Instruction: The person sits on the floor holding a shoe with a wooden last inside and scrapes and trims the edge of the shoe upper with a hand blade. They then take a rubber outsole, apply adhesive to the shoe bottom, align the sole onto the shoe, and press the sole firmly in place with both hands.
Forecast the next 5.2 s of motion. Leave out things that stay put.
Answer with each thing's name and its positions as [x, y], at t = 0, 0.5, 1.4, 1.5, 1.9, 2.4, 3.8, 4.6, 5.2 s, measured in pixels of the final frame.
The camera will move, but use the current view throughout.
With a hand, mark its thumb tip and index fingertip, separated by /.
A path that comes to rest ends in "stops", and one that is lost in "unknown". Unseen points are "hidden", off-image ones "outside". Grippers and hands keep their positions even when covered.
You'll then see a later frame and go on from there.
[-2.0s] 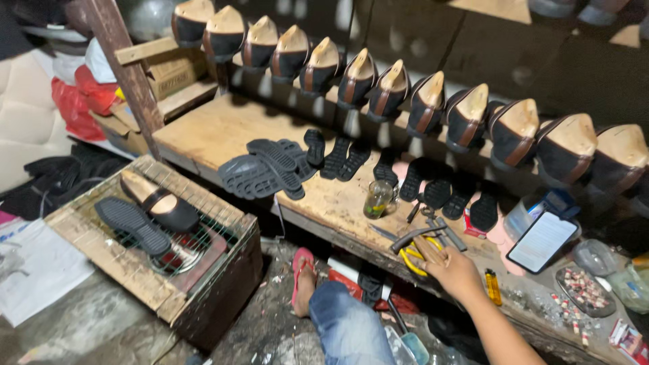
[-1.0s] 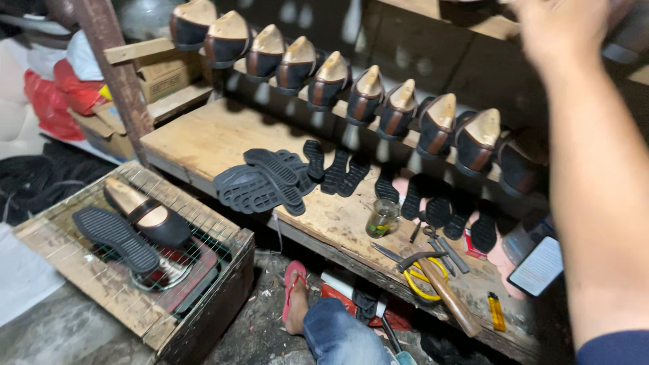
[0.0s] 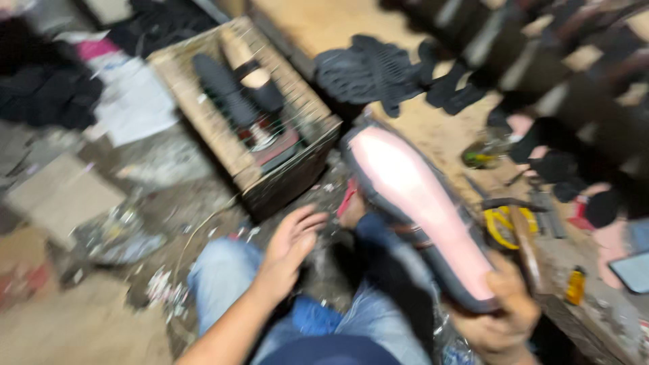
black strap shoe on wooden last, pink bottom: [421, 213] [311, 249] [272, 289] [279, 275] [320, 234] [339, 257] [219, 242] [227, 239] [252, 292]
left hand: [310, 236]/[309, 208] [300, 235]/[293, 207] [330, 329]/[351, 302] [337, 328]/[350, 307] [344, 298]/[346, 260] [268, 105]/[241, 90] [200, 237]/[229, 226] [213, 216]/[250, 219] [230, 255]/[247, 264]
right hand: [449, 283]/[508, 278] [367, 317]/[394, 263] [350, 311]/[339, 278] [345, 322]/[329, 283] [370, 317]/[338, 265] [347, 278]/[335, 262] [252, 104]/[266, 58] [382, 260]/[380, 254] [427, 109]/[437, 105]

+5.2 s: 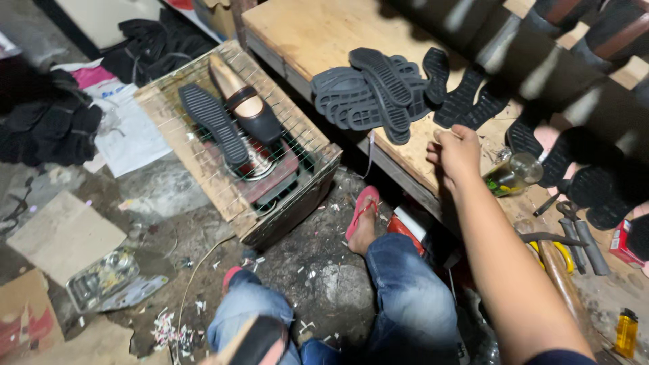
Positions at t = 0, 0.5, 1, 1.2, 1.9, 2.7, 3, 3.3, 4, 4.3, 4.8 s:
black strap shoe on wooden last, pink bottom: [256, 343] [255, 341] [260, 354] [262, 360] outside stops
black ribbed rubber outsole: [213, 124] [213, 124] [213, 124] [213, 124] [213, 124] [213, 124] [213, 124] [213, 124] [114, 144] [59, 256] [165, 252]
black ribbed rubber outsole: [459, 96] [462, 95] [466, 87] [477, 85] [258, 320] [180, 304] [276, 317] [353, 259] [176, 139] [168, 138] [103, 227]
left hand: [231, 302]/[250, 306] [245, 319]/[244, 326] unknown
right hand: [437, 129]/[448, 123] [430, 121]/[455, 117] [440, 101]/[454, 107] [471, 77]/[477, 87] outside/[320, 347] [327, 322]/[322, 298] [347, 297]/[324, 290] [396, 272]/[382, 259] [260, 144]/[248, 131] [238, 151]/[225, 145] [229, 181]/[225, 194]

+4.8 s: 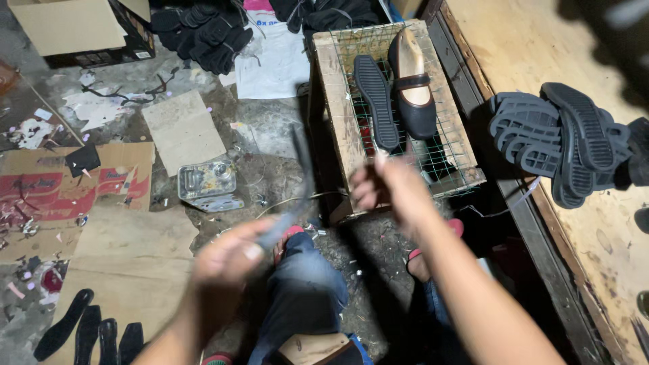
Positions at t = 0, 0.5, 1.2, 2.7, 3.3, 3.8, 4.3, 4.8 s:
black strap shoe on wooden last, pink bottom: [316, 351] [308, 357] [276, 270] [334, 314] [337, 312] [336, 318] [302, 267] [295, 266]
black ribbed rubber outsole: [296, 193] [472, 286] [478, 332] [348, 350] [346, 343] [344, 346] [318, 253] [300, 253]
left hand: [257, 250]/[272, 226] outside/[289, 335] [239, 265]/[239, 249] outside/[324, 282] [330, 359]/[328, 283] [326, 346]/[326, 287] [257, 210]/[262, 200] [241, 222]/[243, 220]
right hand: [381, 157]/[365, 166] [491, 286]/[472, 271] [545, 363]/[447, 312] [365, 337]/[359, 309] [364, 336]/[359, 308] [364, 341]/[357, 312] [376, 312]/[359, 285] [363, 299]/[352, 279]

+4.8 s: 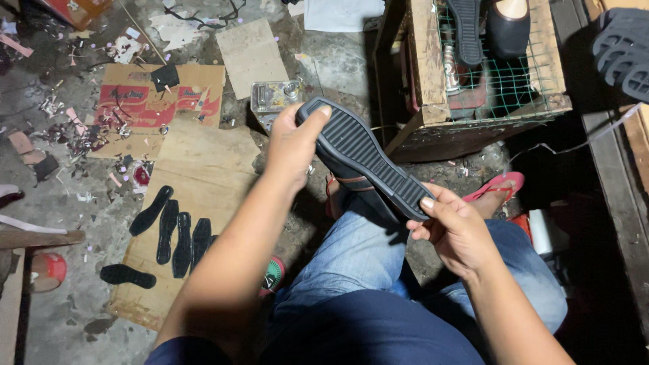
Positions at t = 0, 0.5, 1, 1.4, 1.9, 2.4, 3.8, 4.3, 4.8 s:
black strap shoe on wooden last, pink bottom: [357, 177] [358, 239] [359, 239] [363, 238] [365, 229] [359, 220] [367, 225] [365, 230] [366, 232]
black ribbed rubber outsole: [367, 159] [376, 264] [374, 257] [375, 251] [376, 252] [366, 267] [368, 246] [367, 253] [368, 255]
left hand: [323, 113]/[324, 114] [310, 305]/[344, 241] [329, 305]/[342, 241] [335, 296]/[343, 245] [362, 183]/[393, 187] [369, 217]/[386, 169] [365, 190]/[397, 173] [358, 203]/[395, 184] [360, 206]/[395, 186]
right hand: [427, 201]/[415, 187] [441, 263]/[438, 232] [430, 242]/[427, 216] [422, 240]/[421, 213] [434, 237]/[437, 206] [392, 280]/[397, 253] [409, 231]/[417, 205] [405, 244]/[414, 217] [406, 248]/[415, 220]

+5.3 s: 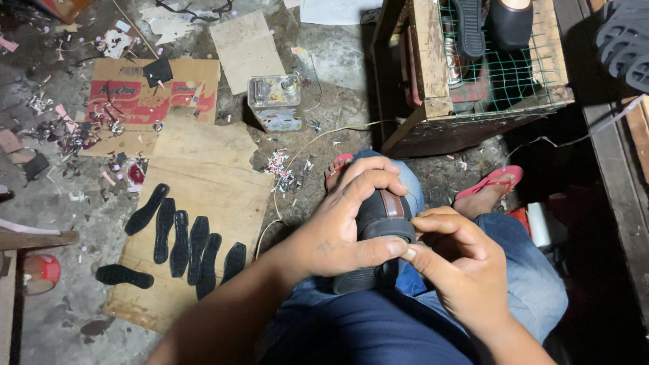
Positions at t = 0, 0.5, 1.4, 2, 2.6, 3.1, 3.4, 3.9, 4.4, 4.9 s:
black strap shoe on wooden last, pink bottom: [375, 231] [371, 232] [447, 255] [446, 254] [457, 257] [457, 262] [456, 261] [454, 256] stops
black ribbed rubber outsole: [373, 259] [374, 262] [441, 267] [442, 267] [456, 266] [454, 273] [453, 273] [448, 267] stops
left hand: [396, 252]/[396, 190] [395, 242]/[387, 193] [414, 261]/[423, 219] [408, 255]/[416, 225] [402, 247]/[411, 223] [410, 260]/[420, 229] [411, 258]/[420, 229] [414, 247]/[423, 224] stops
right hand: [408, 253]/[417, 226] [404, 257]/[423, 223] [424, 266]/[435, 240] [417, 262]/[430, 247] [421, 264]/[446, 240] [421, 269]/[438, 256] [418, 268]/[438, 257] [447, 275]/[471, 251] [454, 273]/[471, 260] [458, 265]/[470, 264]

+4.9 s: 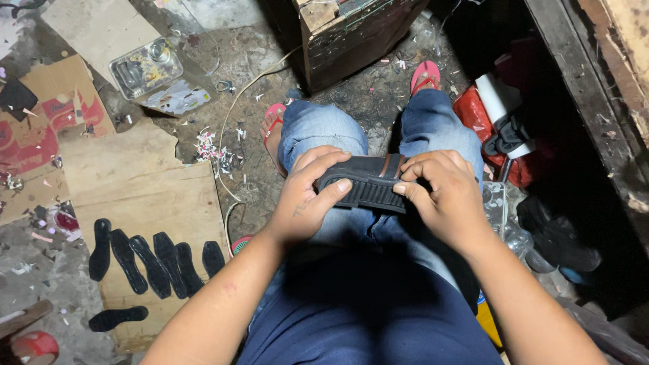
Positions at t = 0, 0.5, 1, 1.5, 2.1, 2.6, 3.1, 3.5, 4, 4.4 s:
black ribbed rubber outsole: [387, 196] [395, 200] [395, 192] [395, 199] [398, 204] [402, 201] [400, 205] [404, 201] stops
left hand: [345, 186]/[347, 159] [348, 199]/[345, 164] [357, 190]/[347, 159] [373, 200]/[380, 158] [395, 197]/[382, 157] [396, 195]/[383, 158] [400, 214]/[398, 159] [427, 214]/[426, 175] [429, 216]/[429, 177] [430, 216]/[431, 175]
right hand: [398, 188]/[410, 182] [372, 203]/[376, 185] [376, 189]/[392, 160] [417, 198]/[426, 173] [413, 195]/[428, 185] [432, 196]/[444, 182] [426, 199]/[465, 177] [440, 207]/[457, 181] [454, 208]/[462, 195] [454, 202]/[489, 183]

